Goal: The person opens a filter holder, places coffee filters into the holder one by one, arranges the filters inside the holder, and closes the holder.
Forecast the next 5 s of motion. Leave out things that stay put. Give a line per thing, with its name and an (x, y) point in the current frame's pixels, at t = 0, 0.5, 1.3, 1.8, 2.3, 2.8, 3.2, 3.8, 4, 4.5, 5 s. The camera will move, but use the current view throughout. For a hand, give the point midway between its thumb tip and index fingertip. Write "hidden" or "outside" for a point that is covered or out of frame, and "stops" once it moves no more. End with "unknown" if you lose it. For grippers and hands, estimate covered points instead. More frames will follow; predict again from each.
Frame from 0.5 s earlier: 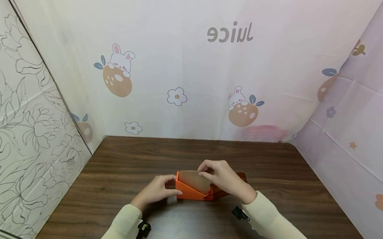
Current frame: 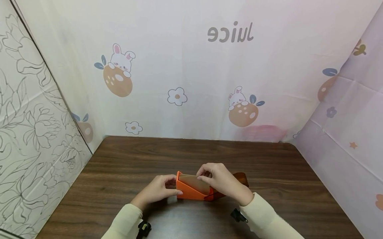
right hand: (203, 179) (203, 182) (204, 183) (204, 181) (209, 177) (218, 173) (225, 173) (239, 178) (240, 179) (246, 186) (244, 185)

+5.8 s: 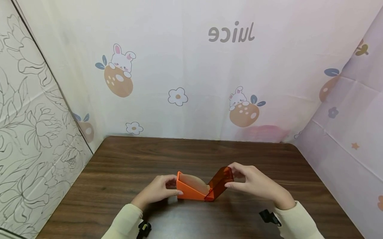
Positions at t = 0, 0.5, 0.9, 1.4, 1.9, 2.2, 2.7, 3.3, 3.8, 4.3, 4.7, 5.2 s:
translucent amber filter holder lid: (220, 183) (214, 182) (209, 181) (203, 182) (201, 182) (199, 183) (194, 183) (193, 182) (193, 182) (194, 183) stops
right hand: (232, 181) (224, 179) (217, 178) (207, 178) (201, 179) (197, 179) (190, 180) (188, 181) (188, 181) (193, 183) (202, 185) (210, 187)

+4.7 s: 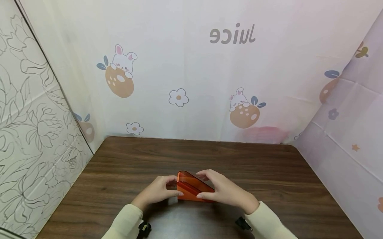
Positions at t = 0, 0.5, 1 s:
right hand: (202, 186) (210, 188) unknown

